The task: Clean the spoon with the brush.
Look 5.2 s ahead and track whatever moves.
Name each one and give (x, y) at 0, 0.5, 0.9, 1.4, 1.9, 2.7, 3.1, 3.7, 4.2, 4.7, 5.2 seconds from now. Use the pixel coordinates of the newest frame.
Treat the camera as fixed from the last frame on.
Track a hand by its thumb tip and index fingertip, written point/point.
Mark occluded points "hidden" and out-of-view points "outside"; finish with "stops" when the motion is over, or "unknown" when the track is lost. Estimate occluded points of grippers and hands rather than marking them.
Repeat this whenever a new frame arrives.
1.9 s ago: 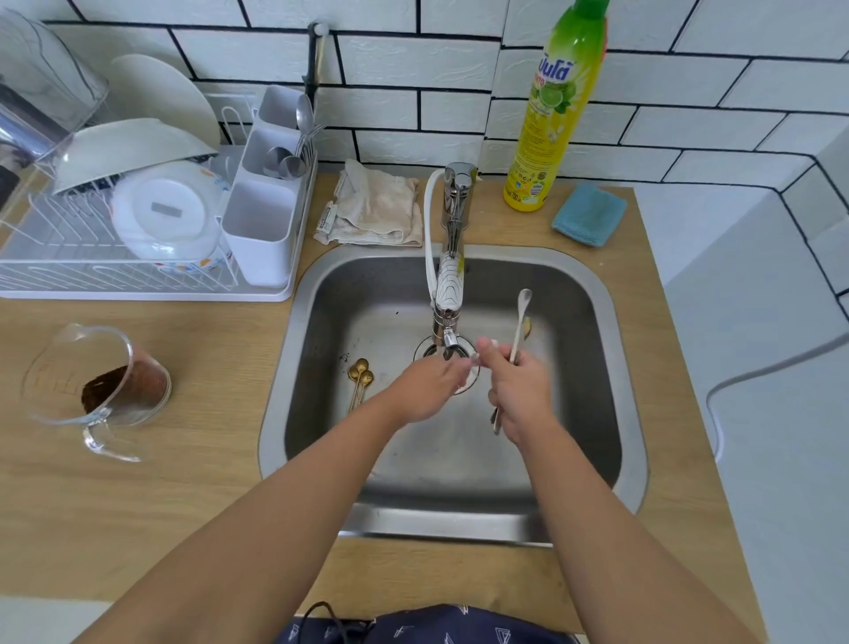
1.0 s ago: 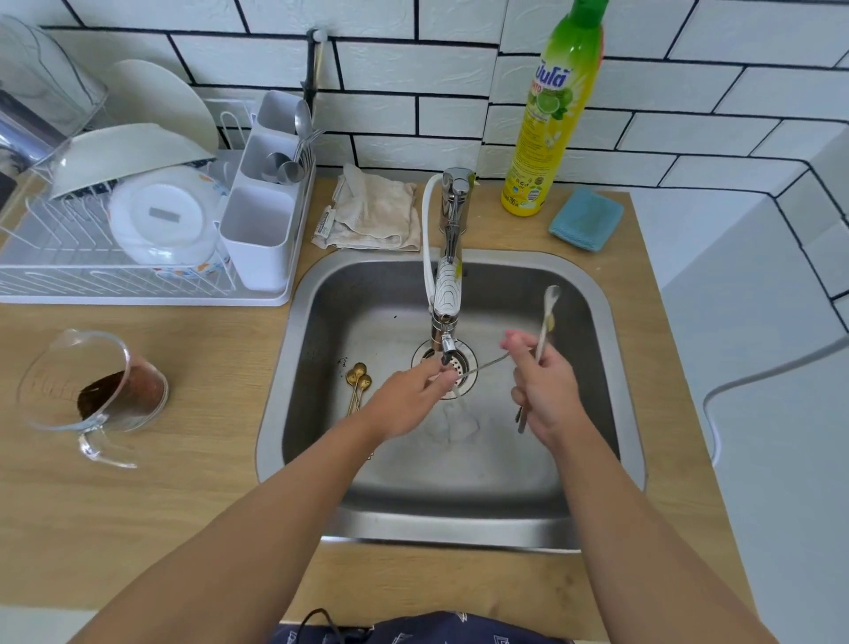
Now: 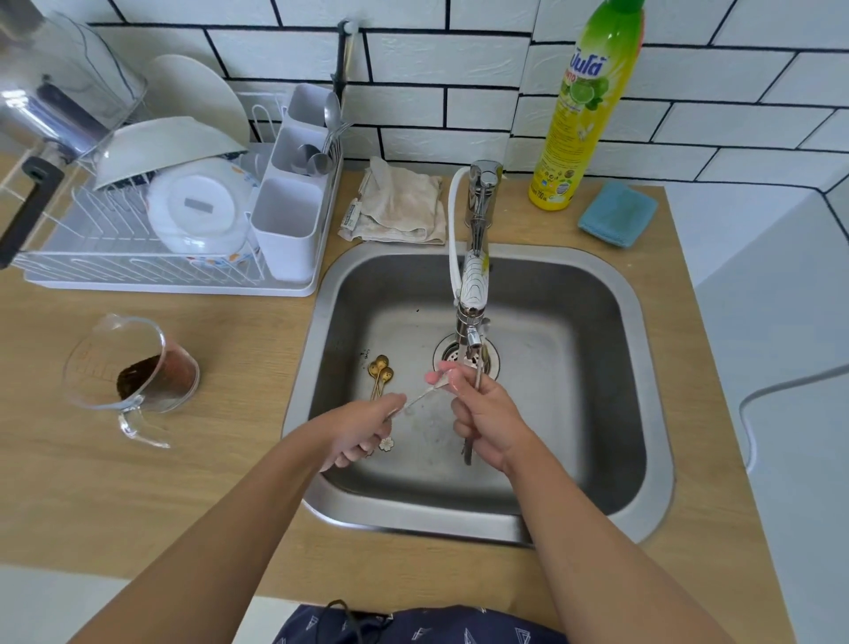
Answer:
bunch of silver and gold spoons: (474, 398) (497, 374) (536, 380) (531, 381) (492, 396) (478, 398) (484, 397) (485, 389) (489, 382) (482, 390) (545, 366)
long silver spoon: (419, 397) (481, 388) hidden hidden hidden hidden hidden hidden hidden hidden hidden
gold flower-handled spoon: (382, 401) (382, 401) (385, 404) (387, 406) (442, 421) (431, 418) (438, 408) (433, 413) (435, 419) (441, 390) (481, 354)
left hand: (403, 397)/(372, 427) (465, 412)/(479, 396) (435, 395)/(413, 388) (379, 395)/(377, 394) (445, 402)/(448, 407) (438, 392)/(448, 397) (444, 390)/(450, 384) (444, 387)/(450, 399) (452, 392)/(456, 401) (451, 372)/(460, 383) (467, 359)/(463, 377)
right hand: (447, 371)/(436, 371) (496, 344)/(469, 361) (551, 350)/(531, 371) (525, 344)/(513, 359) (471, 366)/(465, 375) (450, 371)/(442, 364) (460, 366)/(445, 364) (446, 373)/(451, 365) (469, 359)/(451, 367) (462, 359)/(447, 367) (526, 340)/(509, 341)

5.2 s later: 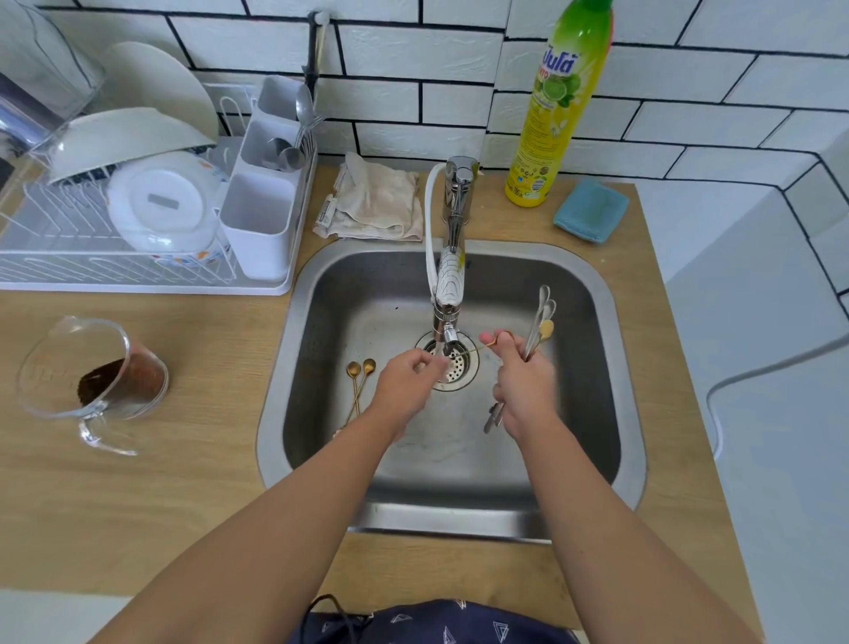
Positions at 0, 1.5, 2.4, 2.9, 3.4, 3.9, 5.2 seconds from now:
bunch of silver and gold spoons: (523, 361) (468, 377) (473, 370) (508, 377) (503, 381) (481, 394) (464, 392)
gold flower-handled spoon: (458, 351) (413, 393) (450, 391) hidden hidden hidden hidden
gold flower-handled spoon: (356, 400) (356, 400) (356, 400) (380, 401) (402, 403) (421, 405) (408, 414)
left hand: (446, 356)/(442, 374) (402, 420)/(406, 425) (446, 407)/(440, 395) (368, 386)/(367, 374) (348, 383)/(353, 368) (430, 385)/(431, 384) (421, 387)/(432, 399)
right hand: (504, 336)/(487, 337) (429, 358)/(434, 356) (460, 344)/(441, 348) (511, 344)/(487, 355) (502, 343)/(484, 356) (456, 364)/(459, 365) (431, 365)/(423, 366)

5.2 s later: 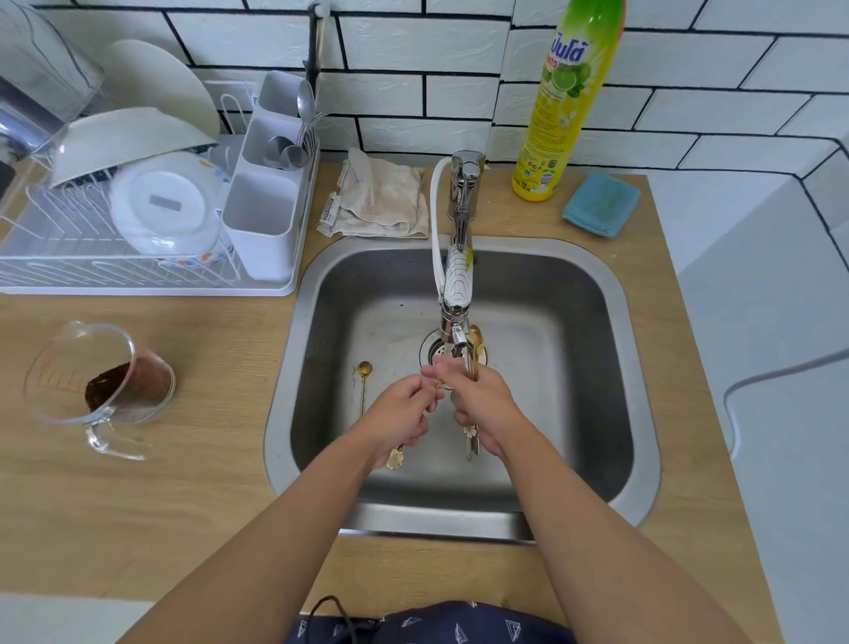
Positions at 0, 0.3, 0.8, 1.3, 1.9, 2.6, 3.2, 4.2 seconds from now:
bunch of silver and gold spoons: (472, 392) (472, 392) (477, 386) (566, 363) (556, 369) (479, 373) (482, 383) (486, 383)
gold flower-handled spoon: (417, 417) (416, 414) (423, 409) (497, 358) (485, 360) (439, 372) (434, 381) (484, 375)
left hand: (428, 387)/(439, 399) (427, 381)/(441, 392) (428, 388)/(438, 409) (463, 359)/(467, 373) (449, 359)/(457, 370) (413, 376)/(423, 386) (424, 390)/(423, 391) (445, 392)/(441, 385)
right hand: (438, 365)/(430, 365) (443, 361)/(427, 364) (450, 354)/(437, 364) (547, 337)/(533, 341) (532, 338)/(525, 354) (444, 351)/(444, 356) (442, 363)/(444, 367) (472, 347)/(457, 354)

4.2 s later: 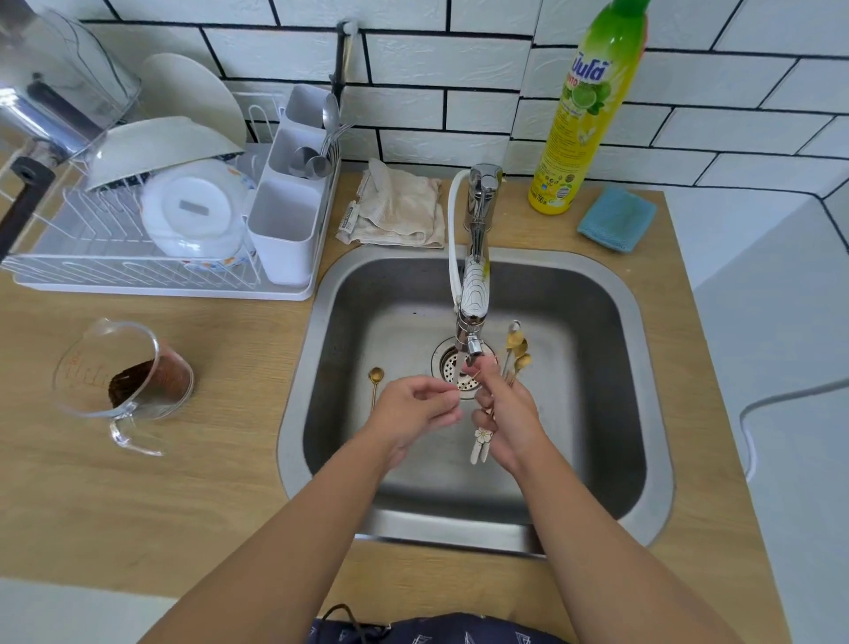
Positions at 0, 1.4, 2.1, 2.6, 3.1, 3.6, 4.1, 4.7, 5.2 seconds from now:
bunch of silver and gold spoons: (497, 393) (489, 398) (482, 406) (481, 402) (484, 401) (480, 406) (547, 364) (549, 390) (553, 392)
gold flower-handled spoon: (374, 393) (450, 416) (443, 421) (438, 416) (434, 418) (436, 422) (490, 366) (502, 377) (504, 371)
left hand: (457, 401)/(453, 393) (448, 402)/(454, 403) (448, 406)/(454, 413) (435, 395)/(450, 391) (434, 396)/(446, 409) (439, 395)/(446, 411) (458, 379)/(467, 381) (459, 379)/(469, 387) (464, 365)/(473, 378)
right hand: (485, 356)/(469, 363) (460, 372)/(457, 382) (462, 371)/(448, 380) (450, 374)/(443, 378) (462, 365)/(447, 378) (446, 381)/(440, 383) (529, 335)/(519, 345) (532, 360)/(526, 369) (533, 351)/(528, 367)

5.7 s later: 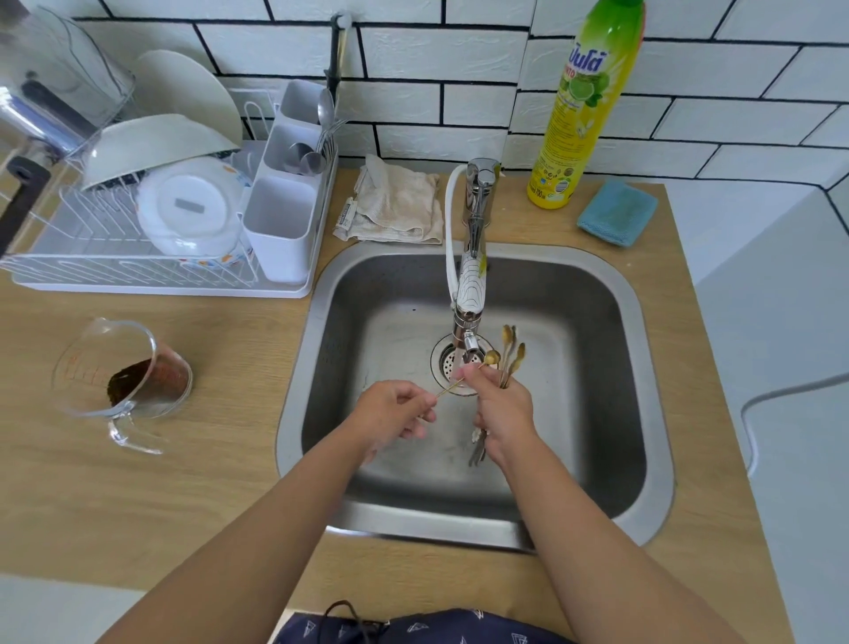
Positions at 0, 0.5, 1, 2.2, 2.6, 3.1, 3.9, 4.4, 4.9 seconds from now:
bunch of silver and gold spoons: (496, 394) (466, 414) (492, 388) (478, 389) (488, 387) (445, 400) (432, 399) (430, 405) (428, 410)
gold flower-handled spoon: (448, 389) (430, 408) (440, 386) (447, 403) hidden hidden hidden hidden hidden
left hand: (431, 399)/(433, 409) (427, 397)/(433, 407) (425, 390)/(421, 423) (443, 412)/(435, 426) (486, 421)/(476, 420) (448, 423)/(442, 435) (436, 424)/(426, 435) (435, 410)/(437, 429) (436, 405)/(438, 426)
right hand: (463, 366)/(460, 372) (432, 383)/(431, 390) (460, 358)/(470, 366) (469, 358)/(455, 365) (481, 354)/(460, 361) (483, 347)/(497, 322) (455, 352)/(444, 348) (463, 355)/(453, 349) (460, 367)/(461, 351)

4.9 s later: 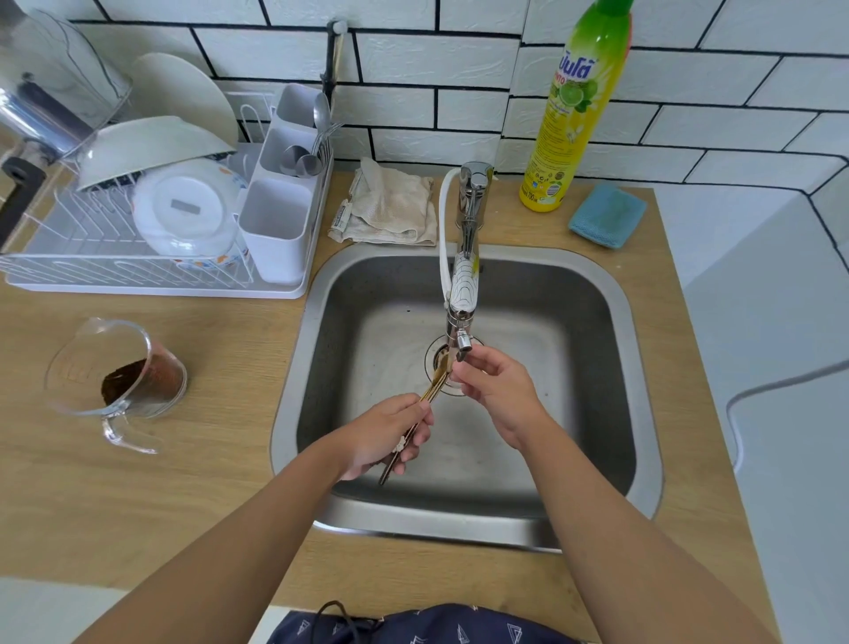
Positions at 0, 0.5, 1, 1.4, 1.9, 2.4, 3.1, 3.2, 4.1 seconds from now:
left hand: (430, 404)/(432, 425) (430, 403)/(435, 424) (430, 399)/(438, 401) (433, 404)/(442, 401) (434, 395)/(444, 398) (434, 393)/(445, 399) (430, 402)/(432, 418) (435, 398)/(435, 417) (442, 394)/(445, 413)
right hand: (453, 367)/(455, 351) (459, 362)/(460, 356) (454, 366)/(448, 359) (453, 363)/(440, 355) (450, 360)/(449, 354) (457, 361)/(452, 353) (441, 360)/(434, 355) (442, 362)/(434, 362) (440, 363)/(444, 364)

